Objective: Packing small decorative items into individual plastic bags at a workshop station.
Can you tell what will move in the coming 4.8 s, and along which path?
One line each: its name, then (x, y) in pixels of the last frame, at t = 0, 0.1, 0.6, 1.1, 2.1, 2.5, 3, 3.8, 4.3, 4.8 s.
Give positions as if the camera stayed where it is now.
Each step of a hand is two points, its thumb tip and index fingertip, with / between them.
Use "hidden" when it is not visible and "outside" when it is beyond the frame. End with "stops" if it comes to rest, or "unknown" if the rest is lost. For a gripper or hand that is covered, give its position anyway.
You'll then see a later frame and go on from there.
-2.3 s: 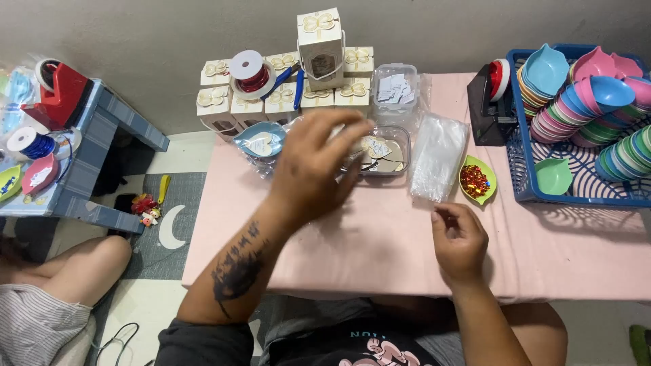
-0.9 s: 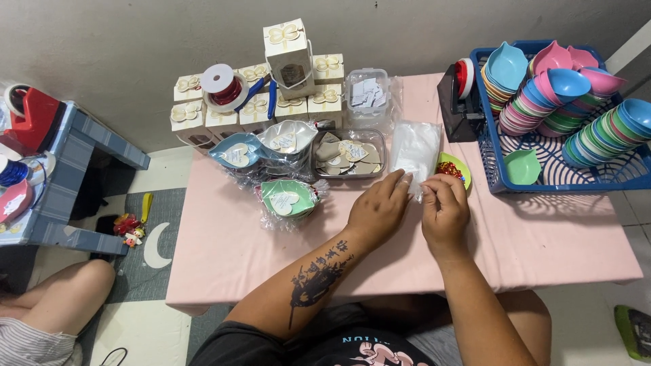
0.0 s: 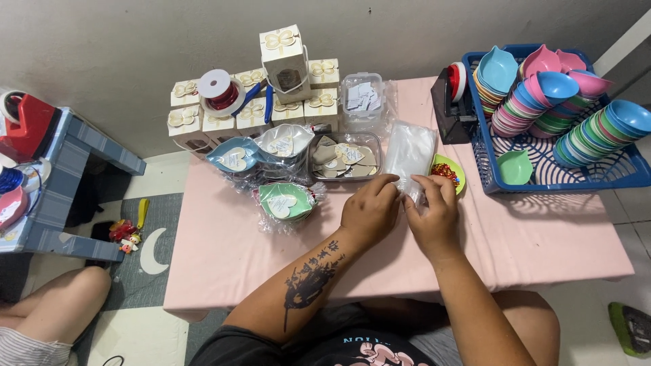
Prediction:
green leaf-shaped dish: (515, 168) (515, 168) (515, 168) (515, 168) (515, 168) (515, 168) (515, 168) (537, 145) (443, 214) (445, 212)
clear plastic bag: (410, 163) (409, 165) (407, 166) (402, 165) (404, 173) (405, 179) (404, 184) (407, 179) (398, 186) (397, 188)
left hand: (400, 195)/(392, 195) (398, 197)/(392, 199) (394, 196)/(389, 199) (386, 202)/(388, 211) (411, 205)/(412, 200) (405, 196)/(406, 204) (407, 197)/(401, 217) (402, 192)/(401, 207) (386, 178)/(389, 180) (384, 175)/(390, 179)
right hand: (406, 198)/(414, 178) (405, 200)/(413, 177) (397, 200)/(407, 181) (416, 202)/(413, 181) (424, 193)/(421, 191) (416, 204)/(428, 184) (539, 141)/(536, 131) (575, 140)/(575, 135) (478, 215)/(479, 218) (475, 218)/(478, 221)

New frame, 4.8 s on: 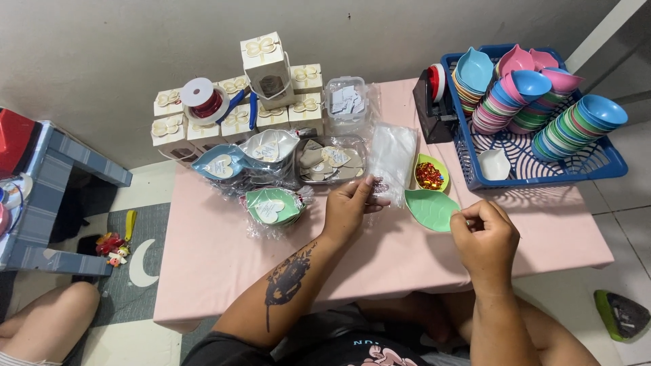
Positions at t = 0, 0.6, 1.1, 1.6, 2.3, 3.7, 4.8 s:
green leaf-shaped dish: (432, 209) (424, 212) (432, 208) (417, 200) (413, 197) (391, 204) (384, 202)
clear plastic bag: (384, 188) (389, 198) (402, 197) (408, 198) (407, 197) (396, 206) (393, 204)
left hand: (371, 177)/(378, 180) (384, 184)/(385, 181) (395, 198)/(390, 182) (401, 214)/(395, 186) (395, 208)/(392, 174) (388, 194)/(389, 179) (384, 184)/(384, 176)
right hand: (461, 215)/(464, 217) (452, 216)/(455, 219) (461, 211)/(464, 214) (445, 202)/(446, 207) (440, 201)/(435, 205) (424, 208)/(423, 206) (411, 220)/(414, 221)

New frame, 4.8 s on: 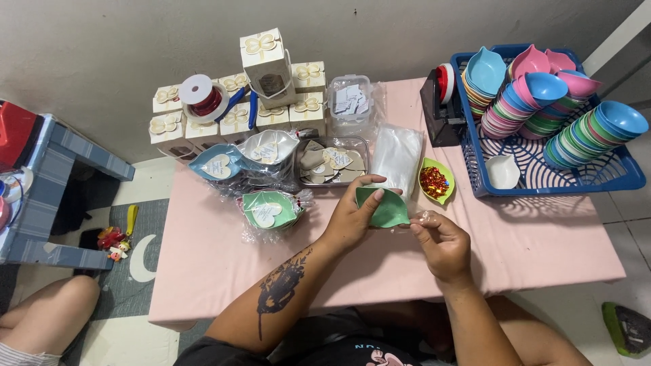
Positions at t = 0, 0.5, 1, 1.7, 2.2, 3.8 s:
green leaf-shaped dish: (386, 207) (384, 207) (377, 211) (362, 221) (368, 208) (383, 192)
clear plastic bag: (395, 209) (392, 210) (389, 215) (371, 234) (381, 220) (389, 191)
heart-shaped paper tag: hidden hidden hidden (333, 158) (379, 143) (402, 188)
left hand: (386, 189)/(387, 180) (374, 188)/(377, 179) (380, 192)/(385, 189) (367, 201)/(391, 211) (363, 185)/(389, 183) (366, 185)/(374, 173)
right hand: (414, 226)/(416, 227) (403, 226)/(406, 225) (453, 205)/(436, 209) (344, 167)/(340, 156) (379, 137)/(371, 134) (422, 199)/(423, 183)

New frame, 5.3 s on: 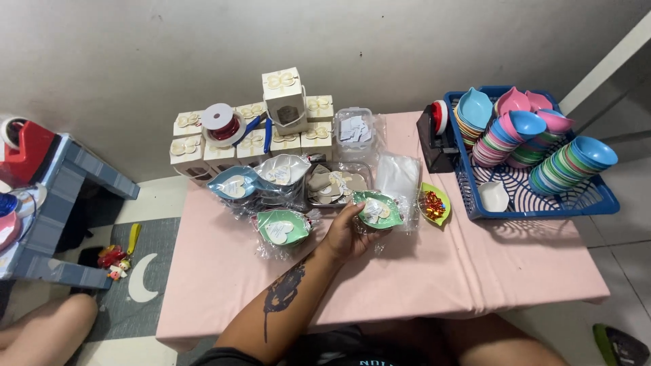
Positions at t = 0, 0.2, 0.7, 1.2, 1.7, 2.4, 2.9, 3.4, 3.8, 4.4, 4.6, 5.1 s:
green leaf-shaped dish: (377, 210) (379, 213) (386, 224) (391, 232) (392, 241) (396, 253) (387, 257) (393, 255) (398, 252) (407, 241) (411, 240) (399, 252)
clear plastic bag: (384, 212) (386, 214) (392, 225) (396, 232) (404, 239) (407, 251) (403, 255) (399, 255) (403, 251) (410, 242) (413, 241) (401, 252)
heart-shaped paper tag: (375, 210) (377, 213) (384, 222) (390, 233) hidden hidden hidden hidden hidden hidden hidden hidden
left hand: (365, 205)/(373, 196) (366, 207)/(373, 194) (372, 216)/(381, 201) (406, 250)/(388, 201) (405, 250)/(397, 225) (405, 261)/(399, 239) (396, 271)/(393, 245) (402, 268)/(399, 243) (408, 259)/(402, 237) (405, 242)/(408, 232) (413, 253)/(413, 238) (410, 262)/(413, 235)

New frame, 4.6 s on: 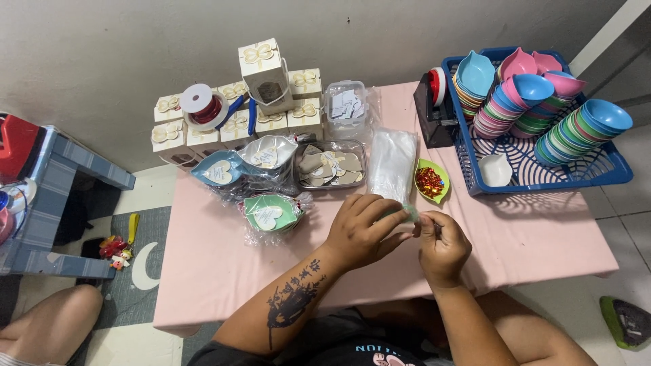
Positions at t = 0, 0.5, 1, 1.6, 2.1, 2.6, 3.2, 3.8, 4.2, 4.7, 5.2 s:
green leaf-shaped dish: (405, 218) (392, 230) (392, 229) (385, 231) (381, 251) (389, 243) (401, 249) (400, 238) (398, 238) (396, 238) (394, 241)
clear plastic bag: (408, 218) (396, 230) (395, 229) (389, 232) (382, 251) (391, 241) (403, 245) (402, 232) (400, 232) (398, 235) (395, 238)
red metallic twist tie: hidden hidden hidden hidden hidden hidden hidden hidden hidden (429, 175) (414, 223)
left hand: (408, 230)/(407, 215) (405, 241)/(408, 211) (401, 234)/(400, 218) (401, 241)/(398, 218) (398, 240)/(392, 231) (393, 232)/(398, 228) (405, 234)/(405, 234) (403, 220)/(404, 221) (402, 219)/(405, 220) (403, 217)/(409, 220) (402, 217)/(413, 220)
right hand: (425, 213)/(422, 216) (409, 228)/(410, 229) (408, 220)/(404, 219) (400, 230)/(400, 228) (399, 230)/(401, 227) (399, 227)/(402, 226) (414, 219)/(414, 222) (434, 179)/(429, 172) (424, 178)/(423, 176) (432, 173)/(432, 171) (426, 219)/(427, 221)

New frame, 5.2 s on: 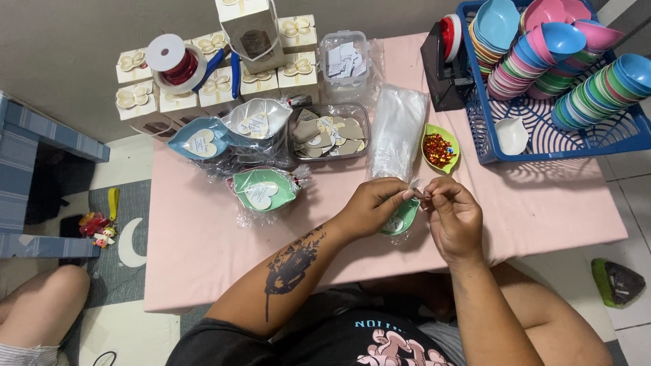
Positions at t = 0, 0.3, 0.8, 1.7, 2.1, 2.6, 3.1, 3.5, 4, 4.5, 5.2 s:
red metallic twist tie: (421, 197) (415, 196) (415, 195) (413, 196) (412, 197) (413, 201) (412, 206) (409, 204) (412, 201) stops
left hand: (410, 192)/(421, 194) (408, 195)/(421, 197) (406, 194)/(418, 193) (405, 194)/(418, 193) (405, 195)/(416, 193) (407, 202)/(410, 204) (409, 207)/(411, 209) (407, 207)/(409, 202) (405, 205)/(408, 201) (407, 203)/(408, 199) (409, 202)/(410, 196)
right hand: (435, 193)/(436, 194) (420, 195)/(423, 195) (424, 190)/(425, 191) (418, 195)/(422, 194) (418, 197)/(420, 196) (415, 199)/(420, 193) (412, 210)/(413, 182) (411, 210)/(410, 192) (412, 207)/(414, 194) (409, 209)/(411, 195) (415, 204)/(423, 199)

